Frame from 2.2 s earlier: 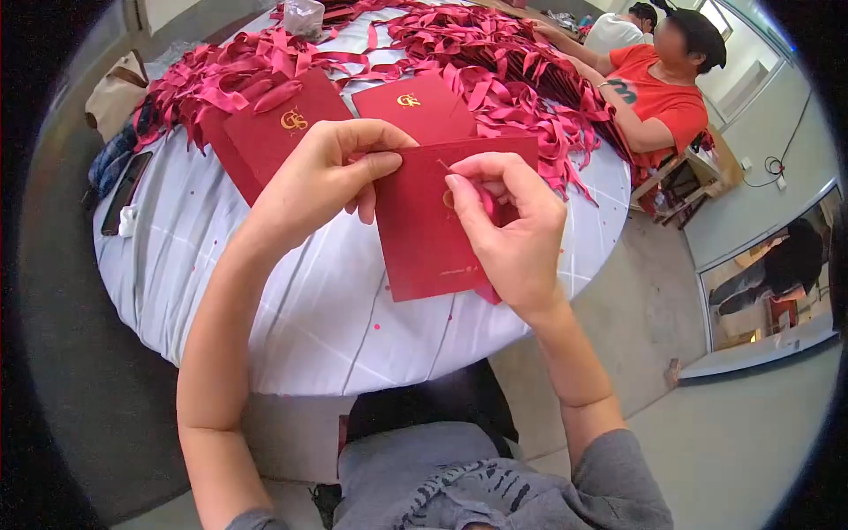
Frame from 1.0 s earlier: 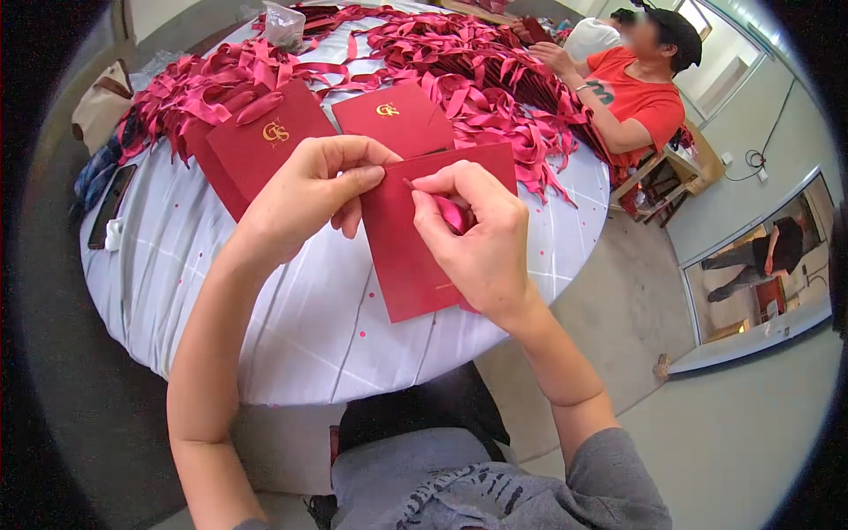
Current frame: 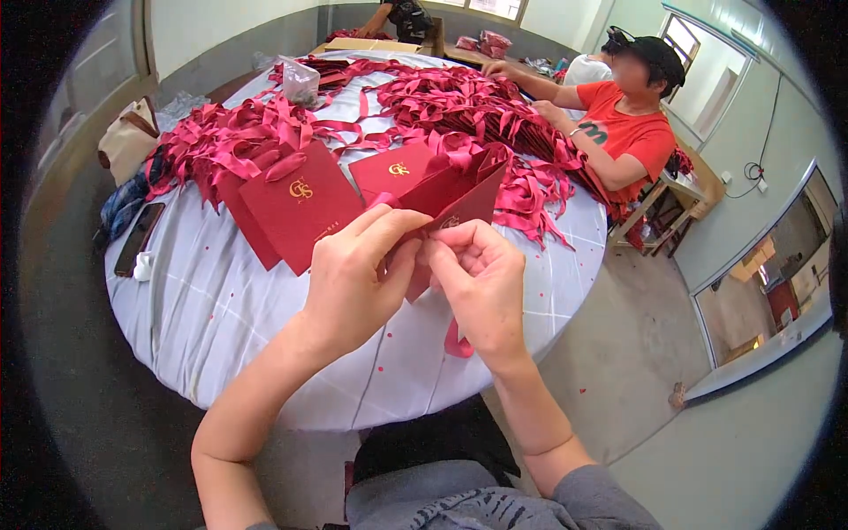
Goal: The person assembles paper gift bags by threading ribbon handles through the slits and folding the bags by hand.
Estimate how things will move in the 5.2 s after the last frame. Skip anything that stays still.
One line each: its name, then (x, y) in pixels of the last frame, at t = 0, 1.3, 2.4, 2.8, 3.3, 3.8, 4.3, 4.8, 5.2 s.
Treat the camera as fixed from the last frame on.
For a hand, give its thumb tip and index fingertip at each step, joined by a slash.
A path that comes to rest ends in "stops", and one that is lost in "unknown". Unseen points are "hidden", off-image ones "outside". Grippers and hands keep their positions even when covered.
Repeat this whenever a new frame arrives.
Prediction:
red paper gift bag with gold logo: (448, 228) (433, 244) (459, 248) (463, 248) (456, 249) (438, 243) (447, 262) (463, 256) (457, 239)
pink satin ribbon handle: (458, 331) (447, 313) (446, 285) (450, 274) (455, 264) (441, 262) (459, 273) (460, 274) (455, 246)
left hand: (409, 243)/(420, 222) (410, 241)/(404, 210) (425, 253)/(432, 232) (433, 251)/(449, 222) (426, 239)/(428, 218) (403, 235)/(400, 216) (419, 249)/(432, 227) (423, 259)/(433, 242) (409, 219)/(412, 205)
right hand: (431, 241)/(434, 244) (444, 240)/(451, 211) (428, 187)/(431, 196) (428, 109)/(422, 117) (810, 294)/(807, 300) (534, 218)/(532, 216) (405, 197)/(421, 194) (542, 59)/(519, 59) (498, 143)/(485, 138)

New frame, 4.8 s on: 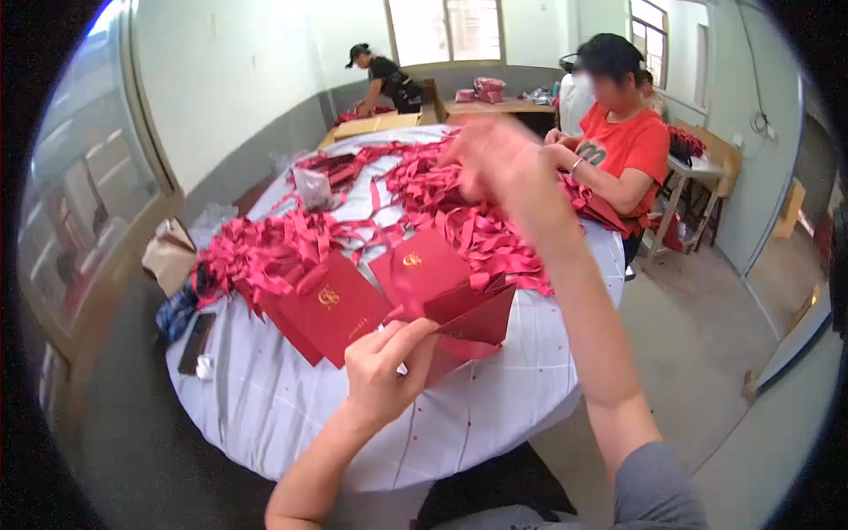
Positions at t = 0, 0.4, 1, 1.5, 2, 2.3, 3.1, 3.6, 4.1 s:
red paper gift bag with gold logo: (461, 331) (456, 315) (430, 365) (432, 373) (435, 375) (440, 373) (448, 343) (444, 345) (444, 353)
pink satin ribbon handle: (461, 347) (456, 322) (465, 338) (495, 344) (491, 343) (494, 340) (495, 309) (447, 353) (446, 363)
left hand: (428, 340)/(431, 326) (411, 307)/(409, 297) (376, 319)/(378, 313) (395, 340)/(395, 333) (428, 328)/(431, 318) (427, 323)/(426, 315) (414, 314)/(416, 300) (415, 317)/(410, 310) (422, 317)/(424, 312)
right hand: (473, 134)/(457, 140) (458, 230)/(451, 225) (517, 352)/(515, 352) (534, 351)/(533, 345) (526, 344)/(524, 335) (534, 335)/(534, 321) (515, 287)/(516, 250) (459, 339)/(455, 326) (457, 325)/(461, 315)

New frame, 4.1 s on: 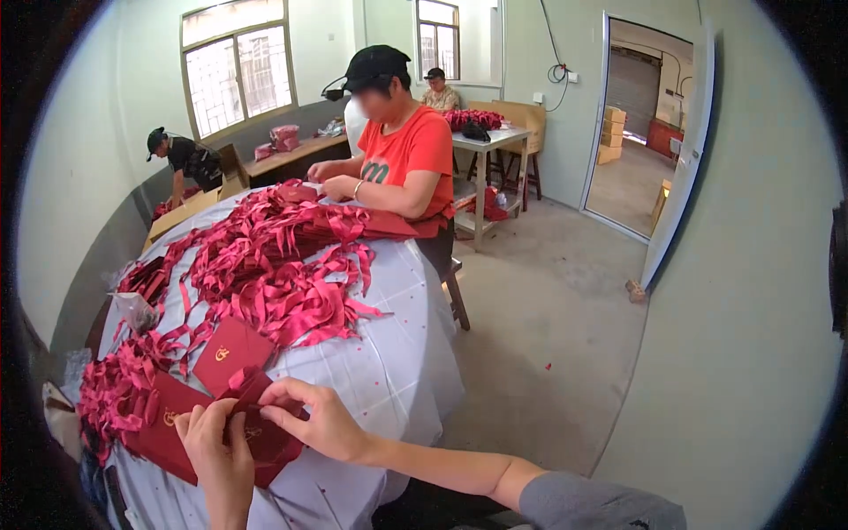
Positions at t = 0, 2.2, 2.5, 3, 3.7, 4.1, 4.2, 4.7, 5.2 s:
red paper gift bag with gold logo: (268, 440) (265, 434) (268, 432) (269, 439) (280, 453) (283, 454) (288, 449) (288, 450) (293, 442)
pink satin ribbon handle: (276, 448) (288, 416) (293, 415) (281, 428) (282, 411) (276, 417) (287, 403) (285, 406) (289, 388)
left hand: (233, 417)/(232, 411) (245, 408)/(238, 393) (251, 416)/(243, 397) (247, 421)/(240, 402) (249, 417)/(245, 395) (254, 412)/(252, 390) stops
right hand: (266, 411)/(266, 401) (267, 404)/(268, 398) (274, 408)/(277, 403) (271, 415)/(269, 411) (271, 404)/(277, 392) (275, 404)/(277, 392) (277, 401)/(280, 389) (277, 404)/(282, 396) (281, 394)/(278, 383)

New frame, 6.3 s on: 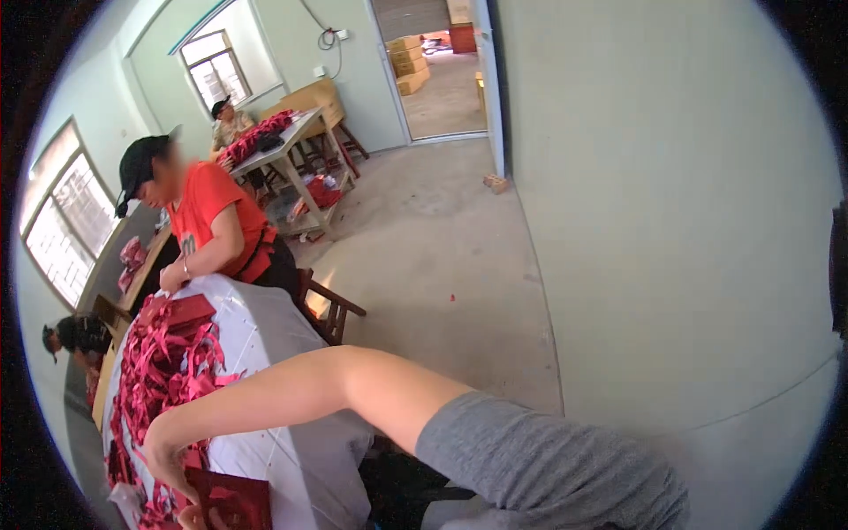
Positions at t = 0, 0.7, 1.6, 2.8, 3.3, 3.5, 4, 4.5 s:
red paper gift bag with gold logo: (232, 502) outside outside outside (217, 527) (222, 528) outside outside
pink satin ribbon handle: (212, 517) (173, 506) (176, 500) (158, 503) (163, 507) (164, 505) (179, 516) (183, 524)
left hand: (207, 529)/(185, 527) outside/(193, 528) (208, 528)/outside (212, 526)/outside outside outside outside outside
right hand: outside/(165, 515) (137, 484)/(141, 479) (182, 508)/(188, 508) (138, 494)/(144, 500) (137, 494)/(143, 500) (136, 493)/(142, 500) (179, 524)/(189, 527) (169, 515)/(182, 515)

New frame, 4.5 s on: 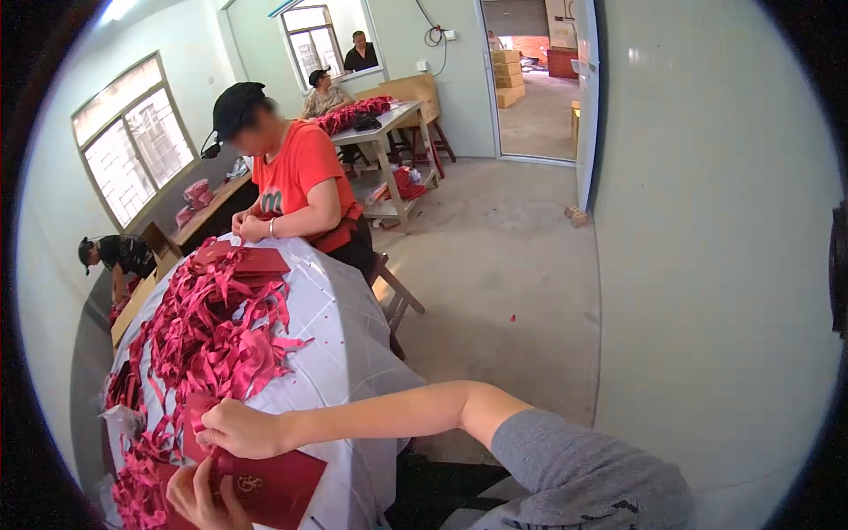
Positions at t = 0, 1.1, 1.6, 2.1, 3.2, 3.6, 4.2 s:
red paper gift bag with gold logo: (272, 486) (277, 479) (289, 496) (285, 490) (291, 490) (289, 491) (306, 489)
pink satin ribbon handle: (212, 448) (226, 461) (241, 474) (250, 471) (238, 478) (226, 468) (235, 463)
left hand: (223, 475)/(202, 461) (222, 479)/(213, 462) (238, 487)/(228, 474) (247, 477)/(218, 466) (259, 474)/(211, 471) (262, 474)/(208, 475) (258, 475)/(272, 476)
right hand: (201, 435)/(215, 438) (214, 441)/(226, 440) (212, 448)/(220, 436) (212, 471)/(222, 474) (236, 482)/(250, 482) (219, 469)/(220, 468) (206, 453)/(212, 453)

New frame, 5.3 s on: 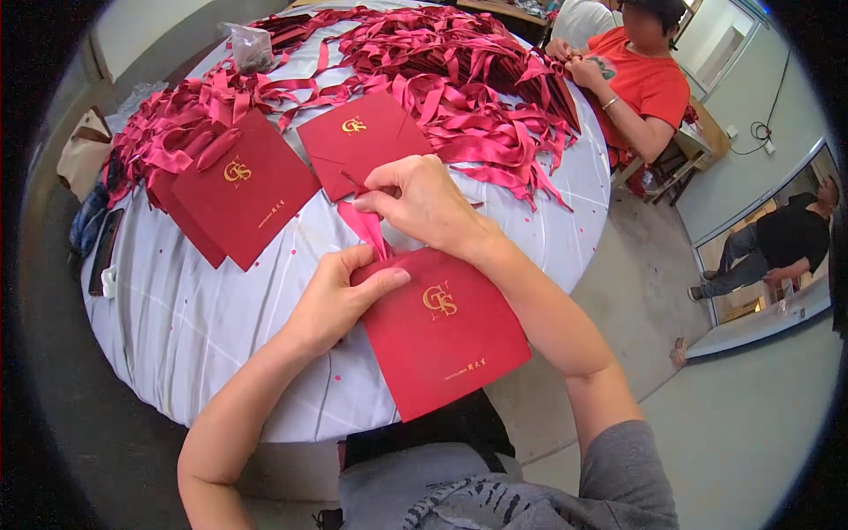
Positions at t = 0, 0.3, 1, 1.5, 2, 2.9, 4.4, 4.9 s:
red paper gift bag with gold logo: (441, 331) (441, 330) (442, 338) (444, 334) (444, 332) (451, 335) (408, 303) (332, 226)
pink satin ribbon handle: (375, 233) (387, 254) (416, 270) (416, 273) (411, 275) (402, 273) (385, 231) (335, 141)
left hand: (406, 272)/(400, 277) (408, 274)/(407, 267) (417, 291)/(411, 262) (415, 291)/(408, 269) (416, 293)/(408, 273) (421, 296)/(410, 282) (373, 260)/(372, 235) (250, 168)/(281, 148)
right hand: (364, 199)/(371, 192) (431, 230)/(430, 219) (445, 264)/(447, 256) (436, 267)/(438, 251) (375, 232)/(384, 228) (343, 244)/(354, 243) (407, 195)/(425, 204) (361, 105)/(356, 124)

